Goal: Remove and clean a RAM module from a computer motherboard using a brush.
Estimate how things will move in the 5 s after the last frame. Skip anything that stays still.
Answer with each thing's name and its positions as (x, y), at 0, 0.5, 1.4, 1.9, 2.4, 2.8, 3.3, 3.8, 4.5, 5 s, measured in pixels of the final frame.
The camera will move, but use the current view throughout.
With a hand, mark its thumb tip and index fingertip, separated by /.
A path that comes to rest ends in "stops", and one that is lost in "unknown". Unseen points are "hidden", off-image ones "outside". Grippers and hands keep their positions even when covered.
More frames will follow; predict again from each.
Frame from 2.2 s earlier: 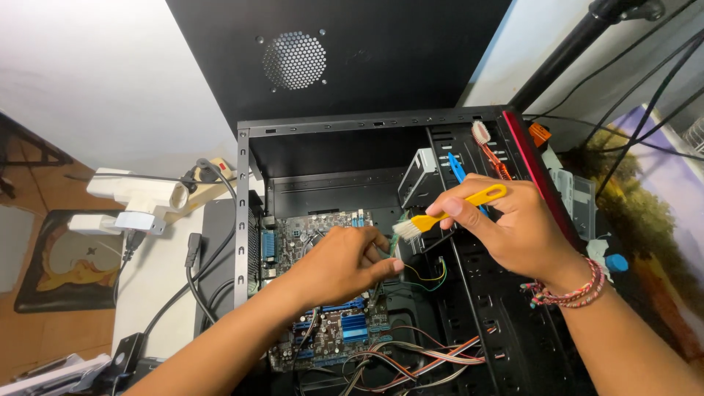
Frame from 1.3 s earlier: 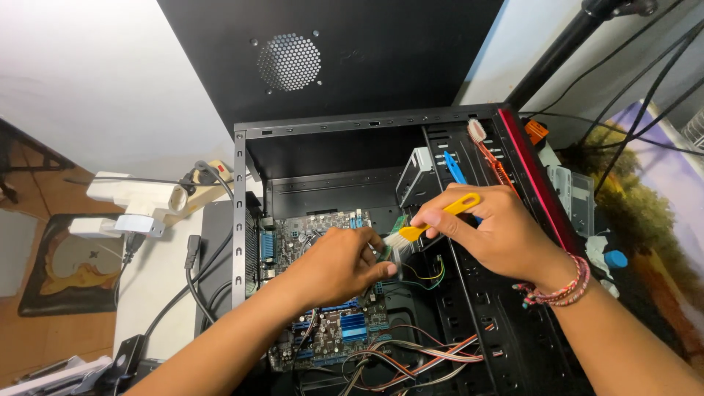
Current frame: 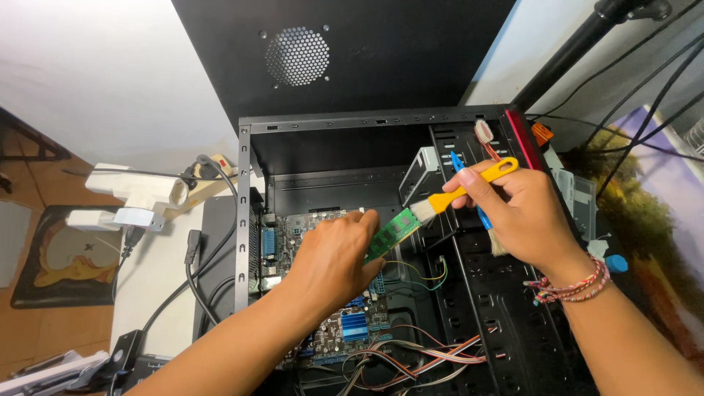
yellow-handled brush: (463, 189) (466, 193) (459, 201) (462, 193) (457, 191) (440, 204) (435, 206) (432, 205) (444, 192) (469, 180)
left hand: (381, 266)/(365, 236) (380, 268)/(363, 237) (378, 271)/(365, 238) (378, 271)/(365, 239) (377, 268)/(370, 236) (374, 264)/(366, 239) (378, 256)/(361, 234) (380, 255)/(360, 232) (379, 251)/(358, 226) (376, 258)/(378, 186)
right hand: (465, 175)/(449, 190) (465, 178)/(453, 197) (453, 185)/(446, 202) (461, 181)/(449, 191) (455, 184)/(444, 192) (434, 201)/(430, 199) (433, 202)/(425, 204) (427, 202)/(420, 200) (443, 185)/(431, 189) (472, 164)/(453, 179)

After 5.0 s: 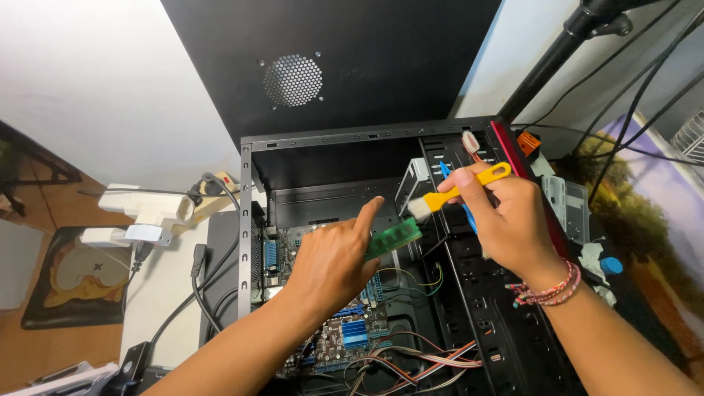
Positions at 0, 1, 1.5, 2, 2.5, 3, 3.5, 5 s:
green RAM module: (380, 244) (395, 257) (397, 240) (391, 223) (375, 230) (378, 249) (378, 248) (398, 244)
yellow-handled brush: (459, 189) (432, 231) (439, 223) (441, 224) (435, 219) (430, 216) (435, 202) (463, 193)
left hand: (375, 267)/(374, 197) (379, 259)/(404, 180) (392, 264)/(375, 152) (404, 254)/(369, 229) (389, 259)/(366, 244) (380, 277)/(359, 261) (372, 274)/(356, 262) (404, 260)/(409, 223)
right hand: (460, 175)/(444, 189) (407, 251)/(407, 240) (410, 238)/(413, 235) (407, 230)/(408, 228) (404, 223)/(403, 219) (428, 204)/(414, 216) (435, 195)/(423, 200) (471, 171)/(447, 192)

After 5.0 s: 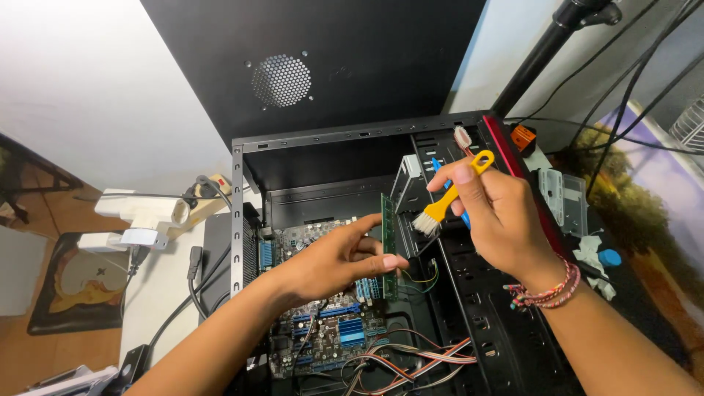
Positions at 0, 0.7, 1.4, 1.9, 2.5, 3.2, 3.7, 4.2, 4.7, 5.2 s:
green RAM module: (389, 244) (388, 252) (378, 243) (376, 250) (391, 260) (648, 266) (687, 307) (642, 311) stops
yellow-handled brush: (453, 192) (449, 185) (432, 195) (419, 218) (435, 244) outside outside (682, 324) (684, 321) (630, 299)
left hand: (395, 261)/(401, 224) (389, 252)/(399, 224) (364, 207)/(394, 223) (367, 210)/(393, 229) (400, 229)/(415, 226) (585, 303)/(587, 242) outside (701, 325)/(697, 307) (666, 327)/(662, 313) (491, 234)/(484, 214)
right hand: (460, 170)/(437, 191) (458, 166)/(437, 187) (438, 183)/(420, 195) (400, 256)/(389, 204) (428, 269)/(419, 243) (680, 297)/(687, 259) (701, 330)/outside (652, 334)/(677, 321) (676, 325)/(667, 310) (627, 298)/(598, 271)

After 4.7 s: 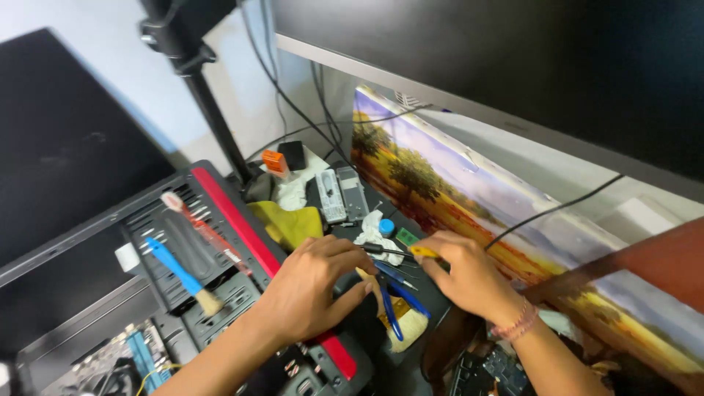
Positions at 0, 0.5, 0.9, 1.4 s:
yellow-handled brush: (427, 252) (285, 303) (184, 324) (150, 330)
left hand: (367, 289)/(368, 275) (168, 302)/(164, 282) (142, 346)/(142, 309) outside/(139, 309)
right hand: (422, 259)/(416, 249) (286, 303)/(255, 292) (182, 324)/(174, 316) (163, 336)/(155, 326)

